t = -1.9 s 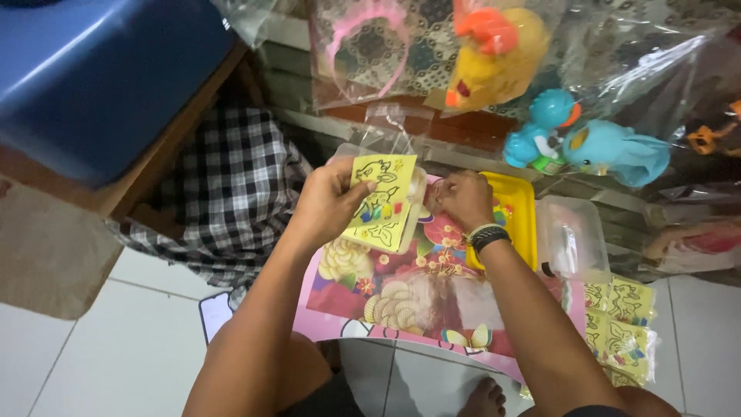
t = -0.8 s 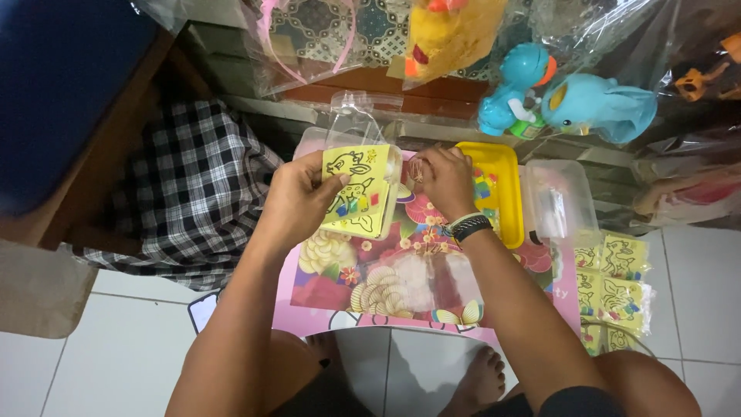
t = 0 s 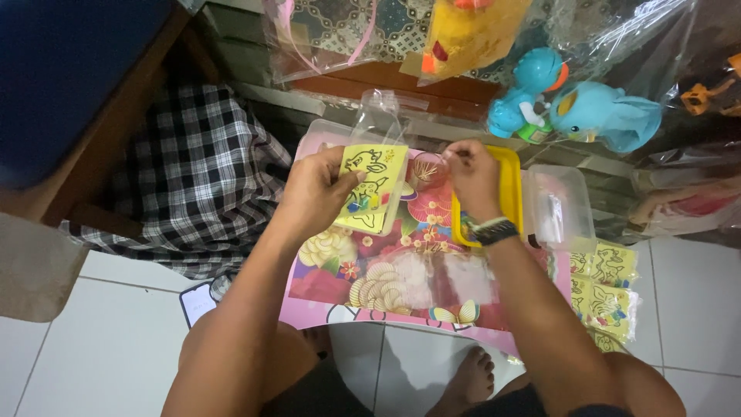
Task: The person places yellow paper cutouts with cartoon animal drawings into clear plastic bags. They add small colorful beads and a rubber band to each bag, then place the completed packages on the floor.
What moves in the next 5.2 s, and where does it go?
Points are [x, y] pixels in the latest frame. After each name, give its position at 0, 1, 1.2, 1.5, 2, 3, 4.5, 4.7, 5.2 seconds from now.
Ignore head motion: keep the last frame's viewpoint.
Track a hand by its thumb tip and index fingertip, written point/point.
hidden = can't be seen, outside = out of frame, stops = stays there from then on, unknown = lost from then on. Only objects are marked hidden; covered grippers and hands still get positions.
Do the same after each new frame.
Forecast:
bagged yellow deer card with beads: [373, 177] [464, 243] [482, 247] [468, 242] [483, 241] [479, 243] [477, 236] [516, 236] outside
wooden toothpick: [443, 156] [478, 231] [465, 227] hidden hidden hidden hidden hidden hidden
left hand: [361, 181]/[361, 178] [428, 247]/[406, 246] [434, 251]/[419, 252] [430, 242]/[422, 244] [437, 239]/[442, 236] [429, 226]/[448, 204] [420, 217]/[424, 213] [444, 212]/[447, 205] [432, 197]/[433, 190]
right hand: [448, 157]/[449, 153] [488, 225]/[490, 217] [479, 230]/[478, 222] [500, 211]/[527, 172] [482, 221]/[468, 221] [485, 218]/[499, 179] [475, 222]/[476, 217] [501, 219]/[504, 219] [692, 284]/[697, 285]

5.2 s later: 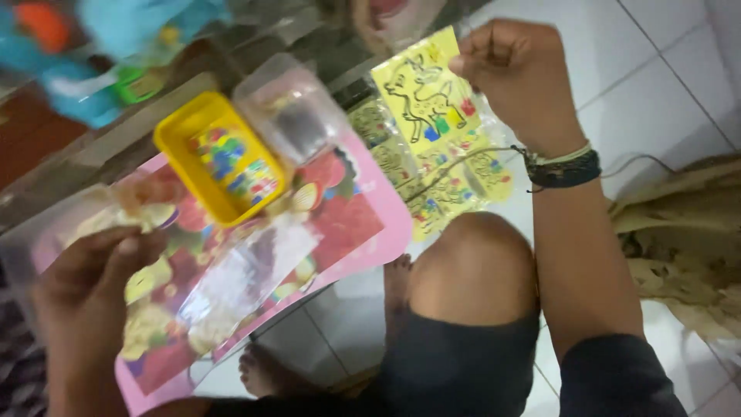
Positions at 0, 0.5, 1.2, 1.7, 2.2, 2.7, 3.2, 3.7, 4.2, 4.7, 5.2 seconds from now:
bagged yellow deer card with beads: [426, 91] [485, 115] [474, 118] stops
small clear plastic bag: hidden hidden hidden hidden hidden [237, 258] [182, 271] [200, 276] [190, 284] [99, 278] outside
left hand: [133, 247]/[133, 236] [139, 248]/[146, 240] [159, 241]/[161, 228] [133, 282]/[131, 263] [121, 310]/[120, 293] [112, 308]/[111, 289] [190, 293]/[155, 238] [188, 261]/[189, 249] [189, 269]/[182, 259] [111, 280]/[105, 266] outside
right hand: [457, 68]/[460, 66] [500, 105]/[496, 103] [475, 111]/[493, 109] [266, 221]/[271, 217] [247, 279]/[235, 266] [231, 288]/[233, 284] [188, 240]/[194, 234] [160, 242]/[155, 216] [190, 277]/[177, 265] [115, 235]/[122, 229] [192, 231]/[148, 236]

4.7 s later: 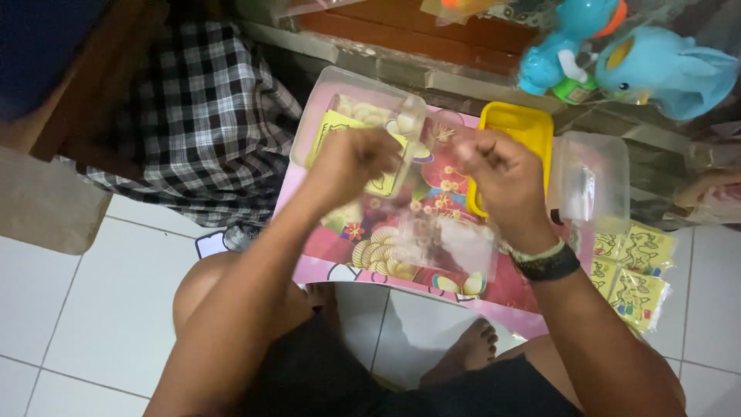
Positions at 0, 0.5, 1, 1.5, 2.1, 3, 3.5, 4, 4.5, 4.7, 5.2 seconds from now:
small clear plastic bag: [388, 156] [328, 91] [316, 87] [322, 81] [413, 157] [453, 222] [445, 218] [445, 225] [450, 225] [459, 218] [426, 176]
yellow fish drawing card: [387, 166] [387, 166] [372, 163] [361, 150] [547, 161] [486, 229] [472, 228] [468, 234] [474, 235] [482, 229] [445, 190]
left hand: [390, 165]/[401, 155] [326, 112]/[323, 97] [325, 111]/[314, 104] [320, 109]/[317, 99] [408, 185]/[409, 179] [432, 234]/[436, 221] [437, 214]/[440, 206] [442, 220]/[449, 205] [444, 222]/[449, 211] [440, 240]/[444, 228] [413, 199]/[409, 193]
right hand: [455, 152]/[455, 152] [387, 165]/[359, 138] [382, 180]/[359, 138] [402, 150]/[402, 139] [577, 177]/[595, 161] [482, 209]/[481, 202] [470, 217]/[474, 204] [473, 237]/[479, 223] [482, 223]/[484, 219] [495, 210]/[495, 209] [506, 190]/[499, 179]

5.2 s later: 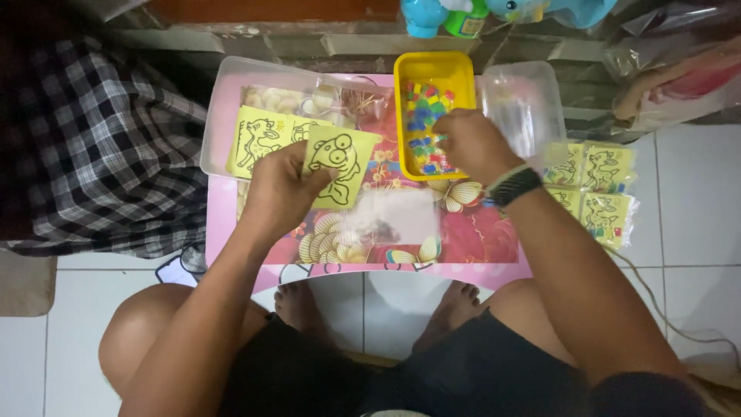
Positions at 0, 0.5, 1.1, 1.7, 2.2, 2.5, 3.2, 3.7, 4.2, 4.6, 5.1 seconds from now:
small clear plastic bag: [343, 151] [332, 150] [337, 150] [343, 157] [359, 167] [366, 173] [367, 184] [375, 181] [377, 188] [283, 98] [255, 82]
yellow fish drawing card: [338, 166] [327, 165] [333, 165] [338, 172] [353, 182] [362, 185] [365, 191] [371, 193] [374, 196] [281, 112] [254, 98]
small packet of colorful beads: hidden hidden [431, 134] [464, 111] [451, 115] [422, 130] [395, 166] [369, 189] [368, 217] [279, 144] [252, 138]
left hand: [335, 178]/[330, 172] [325, 178]/[321, 169] [326, 180]/[320, 172] [333, 186]/[325, 181] [346, 196]/[342, 186] [350, 198]/[343, 192] [355, 207]/[356, 188] [368, 210]/[368, 196] [366, 205]/[367, 200] [279, 128]/[271, 121] [246, 126]/[246, 110]
right hand: [442, 142]/[433, 133] [423, 156]/[415, 143] [438, 145]/[430, 130] [464, 123]/[463, 108] [446, 124]/[440, 110] [414, 139]/[406, 126] [396, 171]/[387, 164] [397, 179]/[384, 160] [400, 173]/[391, 174] [388, 92]/[389, 87] [364, 100]/[366, 98]

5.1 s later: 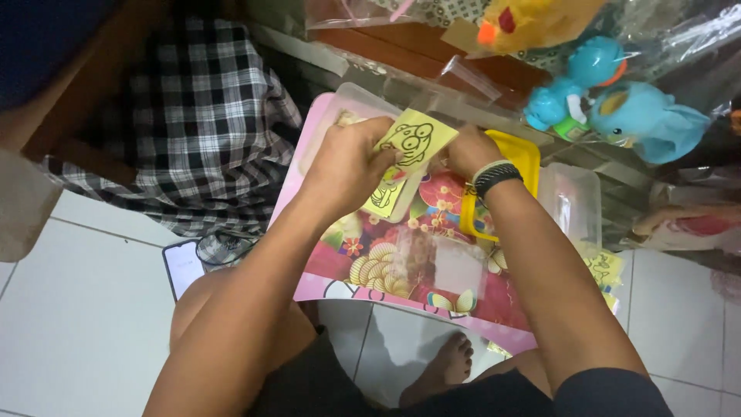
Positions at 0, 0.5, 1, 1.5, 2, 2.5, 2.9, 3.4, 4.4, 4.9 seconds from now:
small clear plastic bag: [419, 131] [420, 133] [451, 204] [458, 236] [473, 246] [482, 242] [477, 248] [474, 238] [478, 237] [471, 238]
yellow fish drawing card: [411, 142] [411, 145] [446, 211] [454, 240] [469, 252] [477, 250] [475, 254] [472, 247] [475, 245] [470, 240]
small packet of colorful beads: [394, 173] [392, 175] [439, 231] [448, 254] [467, 272] [476, 270] [476, 269] [475, 268] [479, 270] [475, 263]
wooden toothpick: hidden [465, 154] [538, 202] [511, 246] hidden hidden hidden hidden hidden hidden
left hand: [393, 161]/[400, 149] [392, 162]/[398, 150] [430, 221]/[428, 213] [445, 247]/[445, 227] [451, 259]/[459, 251] [460, 257]/[466, 248] [468, 242]/[475, 236] [463, 220]/[471, 176] [466, 223]/[486, 210] [463, 229]/[477, 205]
right hand: [447, 160]/[448, 159] [480, 156]/[477, 151] [553, 218]/[559, 208] [523, 257]/[526, 252] [512, 256]/[507, 238] [528, 249]/[535, 248] [511, 252]/[516, 236] [511, 220]/[500, 224] [518, 217]/[528, 194] [494, 233]/[499, 207]

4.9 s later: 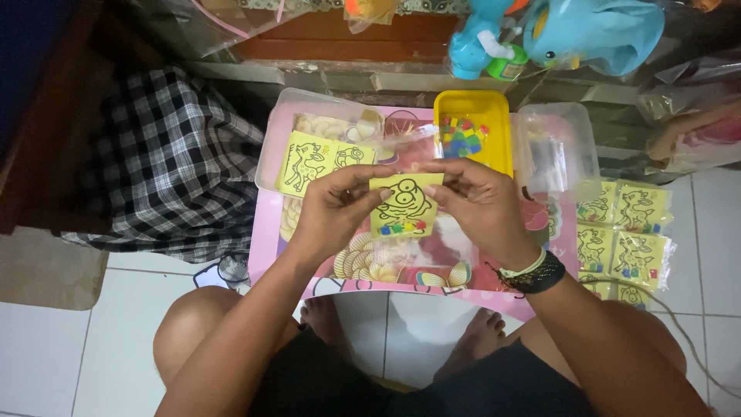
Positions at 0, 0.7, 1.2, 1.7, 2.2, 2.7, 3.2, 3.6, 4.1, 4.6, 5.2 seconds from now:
small clear plastic bag: [404, 203] [403, 201] [432, 199] outside [680, 282] [635, 259] [645, 258] stops
yellow fish drawing card: [404, 205] [403, 202] [432, 199] outside [680, 282] [635, 259] [645, 258] stops
small packet of colorful beads: [403, 227] [402, 217] [435, 226] outside [672, 300] [625, 278] [642, 275] stops
left hand: [389, 196]/[392, 168] [381, 195]/[384, 188] [401, 181]/[402, 171] [373, 175]/[376, 169] [269, 157]/[272, 154] [363, 184]/[364, 180] [383, 177]/[386, 167] [400, 174]/[403, 163] [378, 186]/[386, 176] [360, 181]/[367, 171] [402, 209]/[402, 181]
right hand: [424, 191]/[422, 164] [422, 188]/[425, 185] [453, 185]/[462, 184] outside [686, 282]/[693, 280] [643, 259]/[647, 257] [661, 251]/[660, 256] [679, 149]/[679, 146] [431, 236]/[424, 232] [415, 238]/[414, 225] [435, 205]/[411, 200]

